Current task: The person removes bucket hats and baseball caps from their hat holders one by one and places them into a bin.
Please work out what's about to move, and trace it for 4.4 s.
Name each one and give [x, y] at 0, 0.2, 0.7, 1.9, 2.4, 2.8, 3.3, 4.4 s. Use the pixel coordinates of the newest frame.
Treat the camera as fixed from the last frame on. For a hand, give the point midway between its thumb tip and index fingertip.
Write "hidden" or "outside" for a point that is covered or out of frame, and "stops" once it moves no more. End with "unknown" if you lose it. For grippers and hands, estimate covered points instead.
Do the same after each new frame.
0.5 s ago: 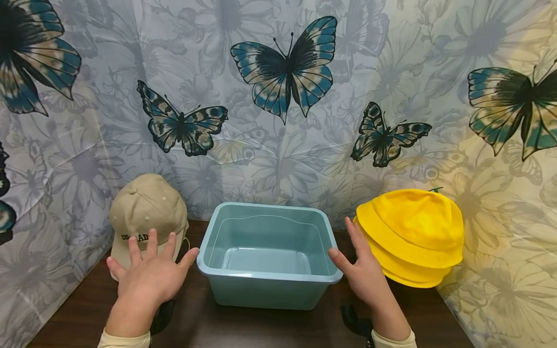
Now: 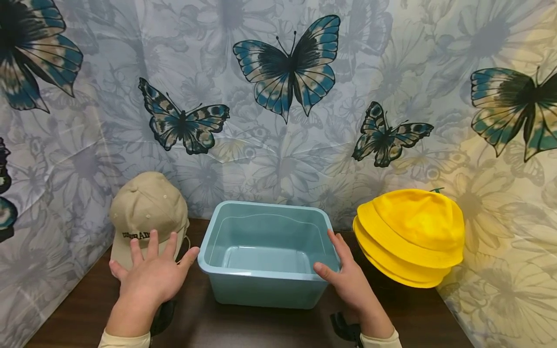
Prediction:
beige COLORADO baseball cap: [148, 214] [148, 214] [148, 214] [148, 214] [153, 224] [150, 223] [149, 221] [144, 203]
left hand: [192, 243] [190, 243] [180, 234] [110, 256] [117, 265] [113, 263] [109, 259] [99, 239]

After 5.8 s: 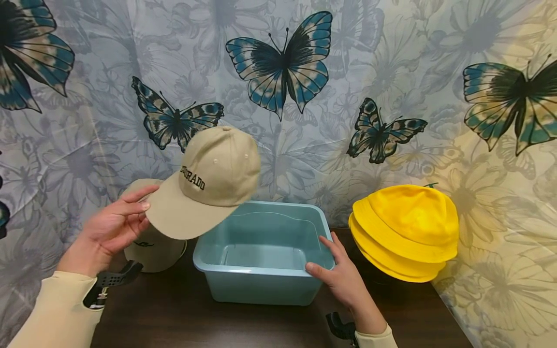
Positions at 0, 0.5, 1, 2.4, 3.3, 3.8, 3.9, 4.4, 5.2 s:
beige COLORADO baseball cap: [207, 181] [249, 205] [263, 222] [276, 241] [271, 254] stops
left hand: [160, 195] [205, 199] [225, 204] [248, 215] [245, 217] [249, 211] [248, 212] [218, 232] [135, 251]

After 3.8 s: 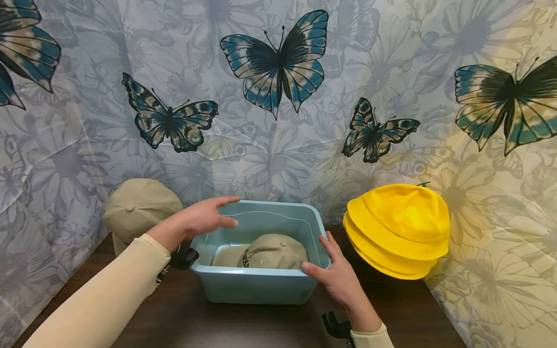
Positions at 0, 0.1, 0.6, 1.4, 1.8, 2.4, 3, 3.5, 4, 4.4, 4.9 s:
beige baseball cap with R logo: [140, 210] [140, 210] [140, 210] [140, 210] [140, 210] [140, 210] [140, 210] [140, 210] [145, 228] [146, 231] [146, 234]
left hand: [245, 211] [244, 212] [214, 232] [127, 254] [112, 251] [112, 254] [116, 255] [116, 258] [118, 265] [116, 266] [113, 270]

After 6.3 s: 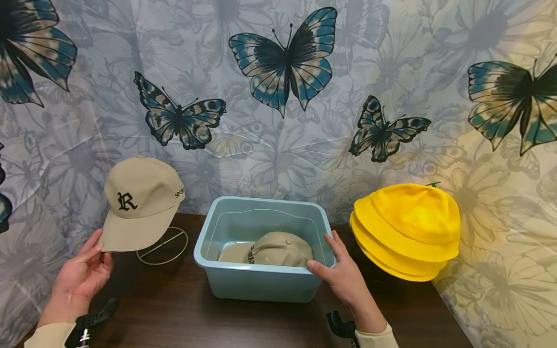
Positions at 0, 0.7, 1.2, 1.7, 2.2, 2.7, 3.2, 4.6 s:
beige baseball cap with R logo: [141, 203] [144, 182] [154, 177] [168, 175] [191, 177] [215, 185] [230, 191] [270, 222]
left hand: [106, 237] [106, 214] [116, 207] [126, 201] [145, 195] [167, 194] [181, 196] [229, 208]

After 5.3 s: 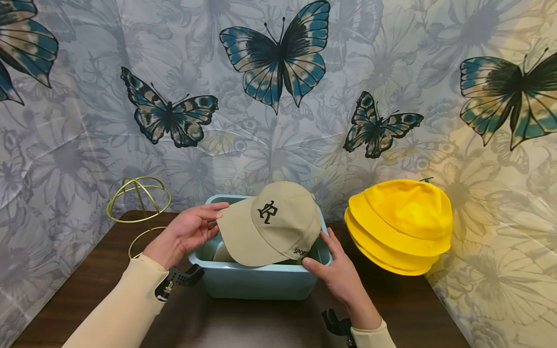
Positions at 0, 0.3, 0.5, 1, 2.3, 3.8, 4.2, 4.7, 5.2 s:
beige baseball cap with R logo: [272, 223] [270, 223] [266, 223] [261, 222] [266, 245] stops
left hand: [231, 208] [229, 207] [226, 206] [223, 204] [231, 199] [210, 227] [213, 236] [215, 241] [214, 243]

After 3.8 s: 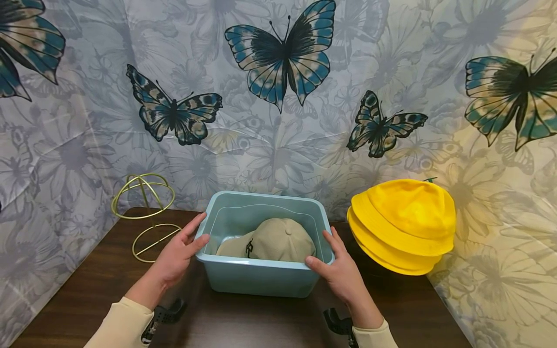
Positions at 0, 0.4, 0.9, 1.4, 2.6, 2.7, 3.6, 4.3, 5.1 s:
light blue plastic bin: [265, 264] [263, 265] [262, 266] [262, 269] [262, 275] stops
left hand: [214, 225] [217, 233] [218, 238] [218, 240] [215, 245] stops

